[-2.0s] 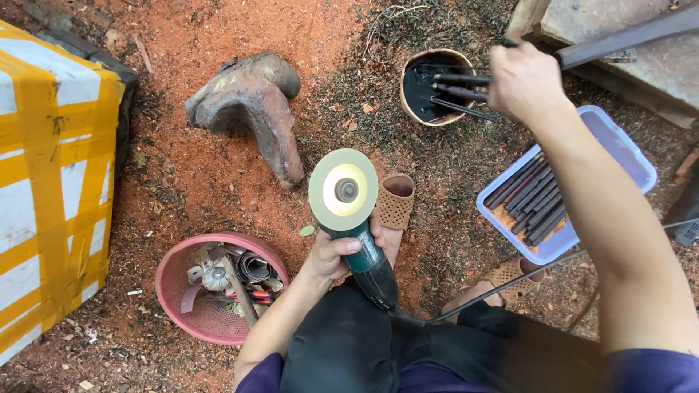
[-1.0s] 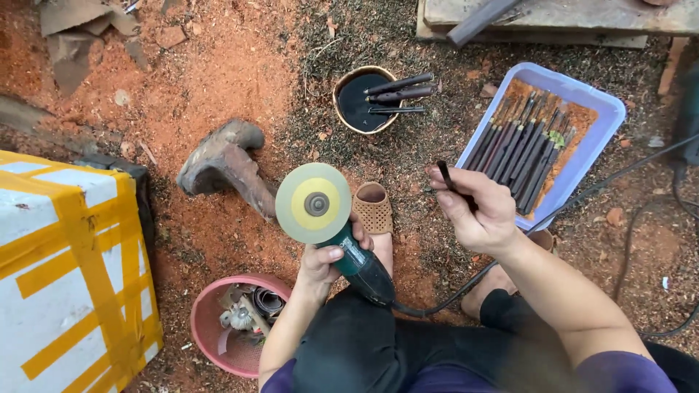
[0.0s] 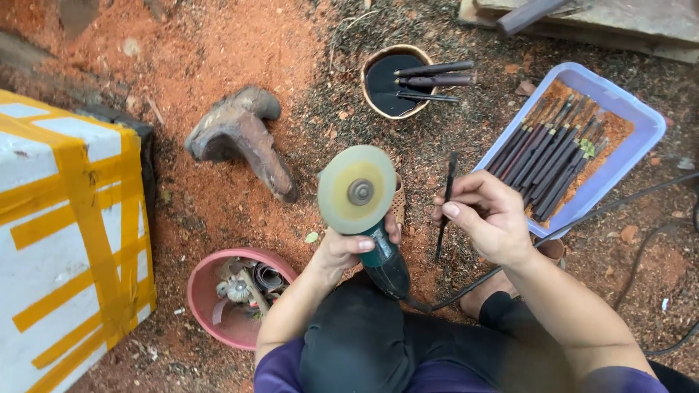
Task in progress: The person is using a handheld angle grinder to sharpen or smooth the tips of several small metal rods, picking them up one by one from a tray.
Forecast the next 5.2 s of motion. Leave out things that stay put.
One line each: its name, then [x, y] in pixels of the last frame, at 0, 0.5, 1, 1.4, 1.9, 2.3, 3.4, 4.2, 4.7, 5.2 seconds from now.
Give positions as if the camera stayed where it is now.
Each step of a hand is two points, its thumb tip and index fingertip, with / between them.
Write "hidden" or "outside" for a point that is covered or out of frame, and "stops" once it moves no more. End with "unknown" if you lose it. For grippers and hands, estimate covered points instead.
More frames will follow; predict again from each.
thin dark metal rod: [446, 207] [424, 217] [423, 216] [424, 216] [425, 214] stops
right hand: [447, 207]/[444, 194] [427, 218]/[427, 204] [424, 220]/[425, 204] [423, 217]/[427, 203] [422, 213]/[426, 200] [420, 212]/[425, 202] [426, 215]/[429, 207] stops

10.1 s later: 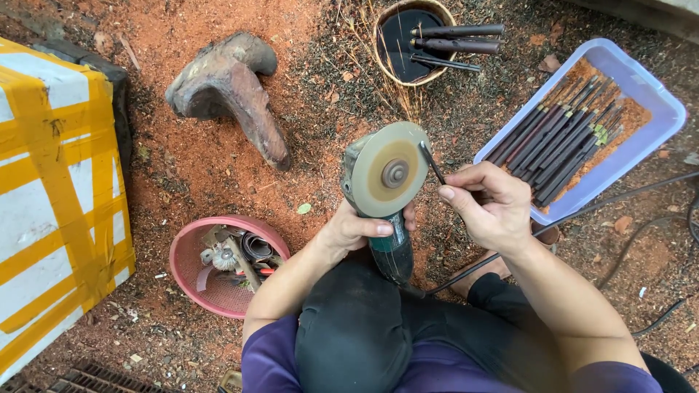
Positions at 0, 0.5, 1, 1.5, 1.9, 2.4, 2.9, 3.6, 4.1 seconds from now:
teal angle grinder: [386, 204] [385, 205] [386, 204] [385, 204] [386, 204] [386, 205] [386, 205] [344, 197] [326, 195]
thin dark metal rod: [447, 188] [447, 187] [448, 188] [448, 188] [447, 187] [447, 186] [447, 185] [521, 21] hidden
left hand: [387, 236]/[403, 205] [387, 235]/[404, 205] [387, 235]/[403, 206] [388, 235]/[403, 206] [389, 235]/[403, 206] [388, 235]/[404, 206] [389, 235]/[404, 206] [351, 221]/[365, 181] [333, 219]/[347, 183]
right hand: [443, 188]/[445, 183] [444, 187]/[445, 181] [446, 188]/[446, 181] [445, 188]/[447, 180] [446, 187]/[449, 181] [448, 187]/[452, 181] [444, 188]/[449, 181] [454, 18]/[459, 14] [452, 39]/[451, 23]

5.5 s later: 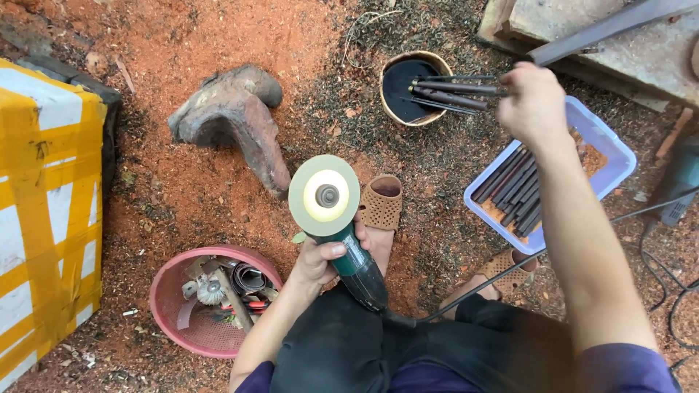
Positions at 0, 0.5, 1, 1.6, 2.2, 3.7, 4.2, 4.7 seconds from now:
teal angle grinder: [337, 229] [340, 232] [353, 234] [367, 237] [372, 244] [386, 249] stops
dark metal rod with flared tip: [443, 106] [430, 104] [482, 168] [485, 188] [484, 223] [444, 221] stops
left hand: [343, 253]/[356, 216] [348, 255]/[360, 214] [361, 262]/[376, 221] [372, 267]/[390, 224] [378, 275]/[395, 232] [391, 280]/[402, 248] stops
right hand: [521, 99]/[505, 85] [458, 97]/[466, 91] [494, 179]/[497, 172] [487, 209]/[490, 189] [488, 229]/[488, 219] [473, 244]/[451, 229] stops

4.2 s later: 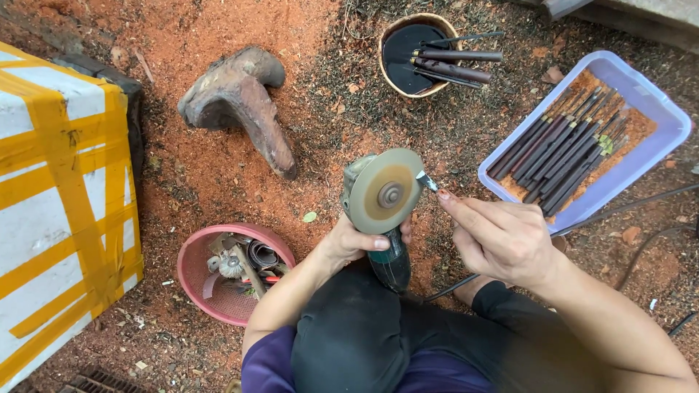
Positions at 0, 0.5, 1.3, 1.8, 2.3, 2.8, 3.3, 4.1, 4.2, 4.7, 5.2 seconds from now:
right hand: [467, 215]/[443, 203] [465, 213]/[442, 203] [470, 211]/[443, 197] [465, 216]/[442, 199] [454, 218]/[434, 202] stops

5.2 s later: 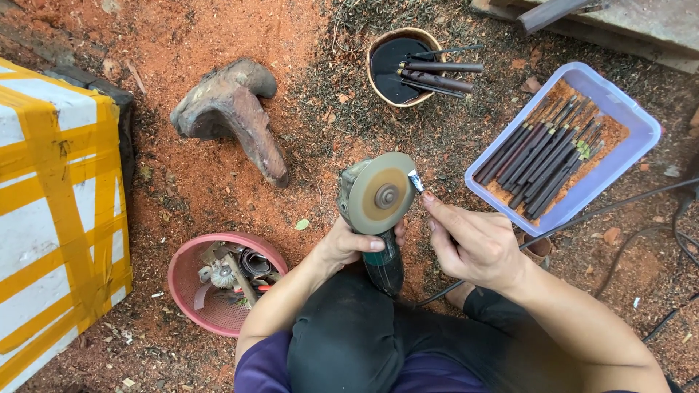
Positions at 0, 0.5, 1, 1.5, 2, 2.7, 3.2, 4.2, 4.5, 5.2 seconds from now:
teal angle grinder: [377, 224] [377, 223] [377, 223] [377, 223] [378, 224] [352, 214] [334, 208] [337, 213] [339, 212] [332, 211]
dark metal rod with flared tip: [423, 192] [423, 192] [422, 193] [423, 193] [423, 193] [442, 149] [444, 155] [449, 171] [447, 169] [419, 80]
left hand: [379, 249]/[391, 224] [379, 250]/[390, 224] [379, 249]/[390, 225] [379, 249]/[391, 224] [381, 250]/[392, 224] [361, 238]/[375, 206] [338, 232]/[356, 195] [343, 239]/[360, 198] [344, 239]/[360, 201] [337, 234]/[354, 196]
right hand: [440, 219]/[422, 204] [440, 218]/[424, 205] [441, 219]/[424, 204] [441, 220]/[424, 206] [441, 219]/[426, 206] [456, 177]/[445, 155] [421, 89]/[425, 96] [454, 179]/[452, 169] [451, 174]/[449, 162] [436, 69]/[437, 74]

